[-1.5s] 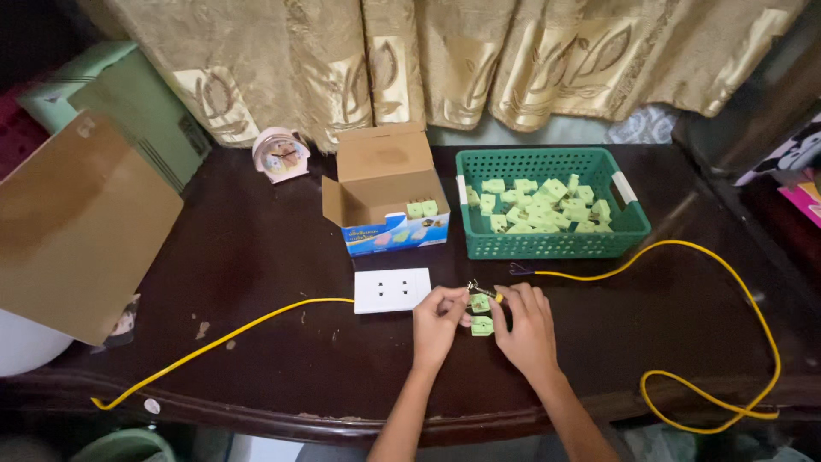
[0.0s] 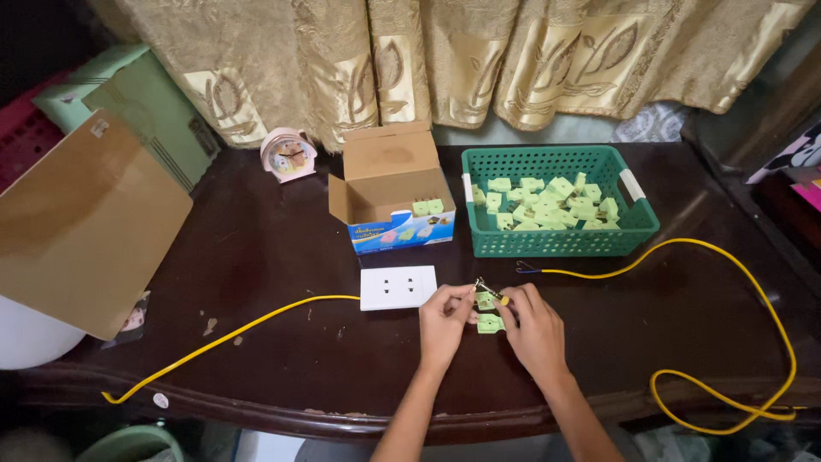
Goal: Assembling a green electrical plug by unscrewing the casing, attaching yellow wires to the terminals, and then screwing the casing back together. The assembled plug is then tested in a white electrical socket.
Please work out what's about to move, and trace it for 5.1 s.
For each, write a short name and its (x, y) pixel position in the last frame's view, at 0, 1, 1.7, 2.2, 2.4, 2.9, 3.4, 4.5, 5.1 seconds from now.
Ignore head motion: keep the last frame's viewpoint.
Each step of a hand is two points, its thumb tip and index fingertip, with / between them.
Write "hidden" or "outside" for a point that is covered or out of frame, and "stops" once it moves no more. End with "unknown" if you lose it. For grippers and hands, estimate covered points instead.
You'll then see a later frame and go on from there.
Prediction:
left hand: (471, 298)/(474, 289) (463, 304)/(467, 307) (461, 292)/(462, 286) (468, 293)/(466, 283) (469, 293)/(470, 281) (473, 296)/(473, 285) (473, 296)/(475, 287) stops

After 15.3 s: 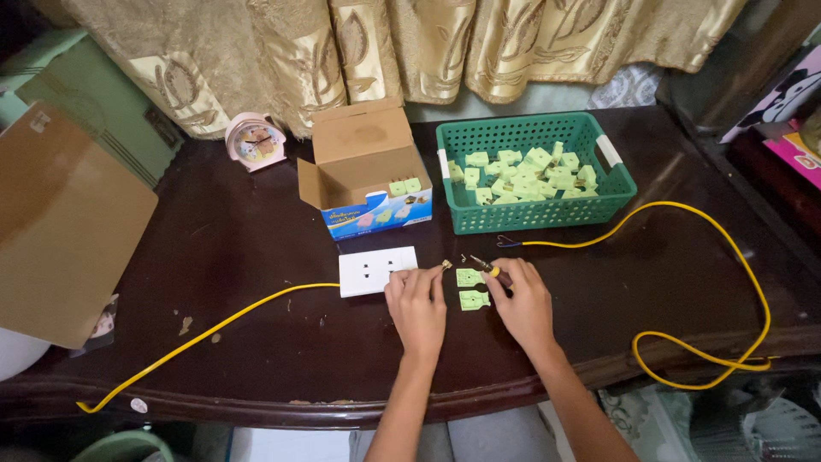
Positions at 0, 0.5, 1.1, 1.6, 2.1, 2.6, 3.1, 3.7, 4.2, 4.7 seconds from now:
small screwdriver with yellow and maroon handle: (494, 271) (519, 247) (533, 234) (541, 234) stops
yellow cable with stripped wire ends: (736, 249) (736, 249) (737, 247) (734, 272) (725, 277) (726, 274) (728, 275) (723, 278) (723, 277) (726, 271)
brass plug prong: (445, 264) (450, 266) (451, 266) (452, 268) (450, 267) (448, 266) (451, 260) (453, 274) stops
right hand: (487, 278)/(493, 271) (512, 253)/(522, 243) (531, 239)/(541, 236) (501, 260)/(504, 254) (480, 275)/(482, 274) (486, 275)/(487, 275) (488, 275)/(488, 275) (481, 280)/(482, 281) (479, 283)/(479, 283) (488, 282)/(490, 281)

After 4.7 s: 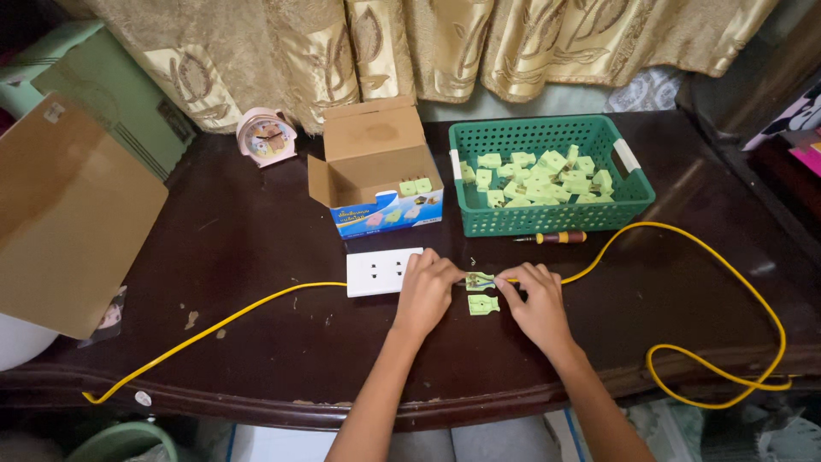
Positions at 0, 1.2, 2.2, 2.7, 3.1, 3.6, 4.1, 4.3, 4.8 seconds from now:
light green plug casing half: (482, 304) (482, 304) (482, 304) (482, 304) (482, 304) (482, 304) (497, 316) (489, 311) (484, 276)
left hand: (458, 274)/(464, 279) (453, 268)/(455, 283) (454, 280)/(457, 289) (458, 284)/(465, 287) (456, 289)/(461, 295) (460, 294)/(469, 291) (495, 324)/(485, 322) (469, 319)/(483, 304) (483, 286)/(479, 265)
right hand: (497, 283)/(499, 283) (488, 290)/(491, 280) (489, 284)/(482, 279) (490, 284)/(484, 283) (491, 285)/(484, 284) (493, 284)/(484, 285) (491, 284)/(481, 280) (491, 284)/(481, 281) (494, 286)/(488, 286)

